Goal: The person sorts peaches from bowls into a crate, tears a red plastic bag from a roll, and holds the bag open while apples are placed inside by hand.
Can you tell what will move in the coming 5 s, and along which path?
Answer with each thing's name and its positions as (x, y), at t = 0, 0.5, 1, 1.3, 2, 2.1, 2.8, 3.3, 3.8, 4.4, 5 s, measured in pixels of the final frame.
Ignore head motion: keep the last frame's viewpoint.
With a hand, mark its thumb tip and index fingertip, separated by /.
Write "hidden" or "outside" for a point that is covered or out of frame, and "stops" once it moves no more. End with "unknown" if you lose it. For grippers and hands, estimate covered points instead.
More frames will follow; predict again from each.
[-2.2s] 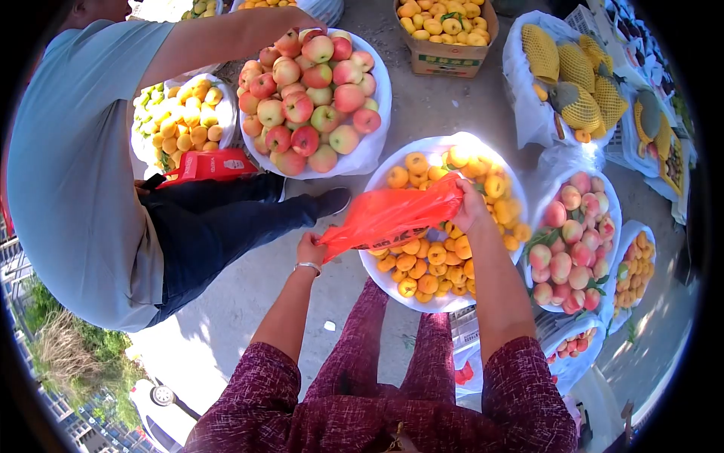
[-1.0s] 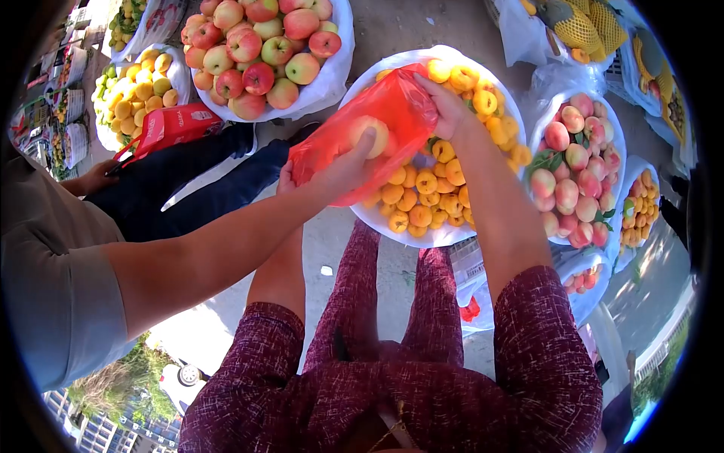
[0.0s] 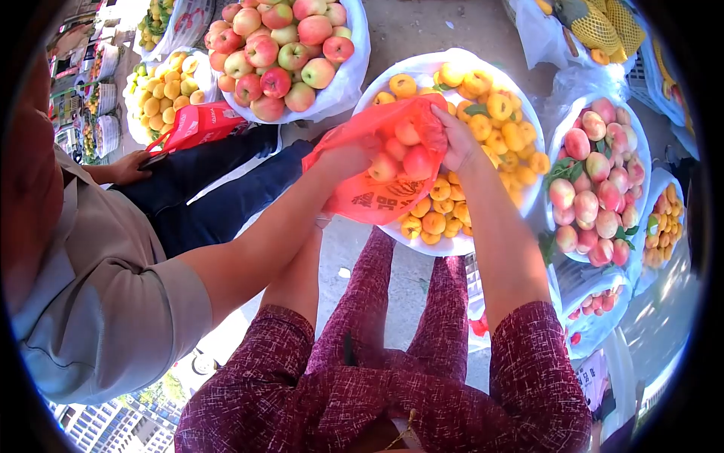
red plastic bag: (380, 161) (386, 162) (390, 164) (387, 165) (391, 178) (387, 171) (385, 164) (385, 160) (385, 152) (375, 161) (373, 158)
left hand: (373, 152)/(378, 149) (356, 164)/(361, 156) (373, 164)/(387, 155) (390, 152)/(406, 152) (358, 149)/(381, 136) (318, 166)/(339, 155) (310, 171)/(327, 162) (304, 162)/(320, 148) (308, 147)/(326, 133) (311, 165)/(324, 157) (308, 165)/(321, 159)
right hand: (434, 106)/(417, 107) (437, 108)/(423, 110) (441, 114)/(427, 114) (442, 115)/(428, 115) (440, 120)/(427, 117) (438, 122)/(425, 120) (451, 118)/(439, 115) (447, 120)/(436, 116) (456, 105)/(447, 97) (441, 108)/(428, 108) (429, 104)/(417, 109)

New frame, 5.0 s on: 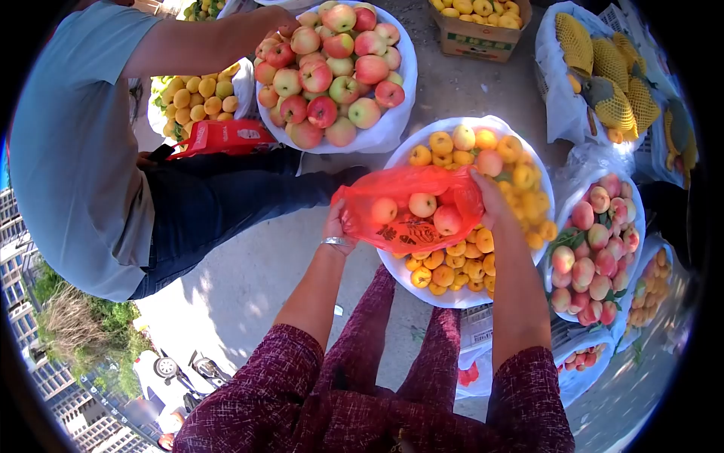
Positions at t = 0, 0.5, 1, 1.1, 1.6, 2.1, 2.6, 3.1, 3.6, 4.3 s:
left hand: (341, 201)/(354, 198) (343, 203)/(356, 198) (345, 195)/(359, 189) (345, 195)/(360, 189) (343, 197)/(355, 188) (405, 244)/(425, 246) (351, 209)/(364, 200) stops

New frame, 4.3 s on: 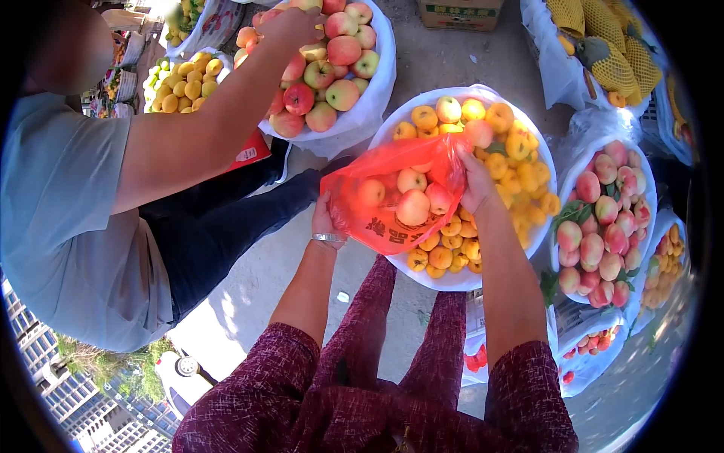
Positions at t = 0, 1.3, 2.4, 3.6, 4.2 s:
red plastic bag: (398, 193) (395, 186) (423, 190) (402, 193) (399, 195)
left hand: (327, 191)/(343, 184) (327, 186)/(343, 178) (417, 205)/(439, 200) (331, 191)/(346, 184) (330, 192)/(347, 184)

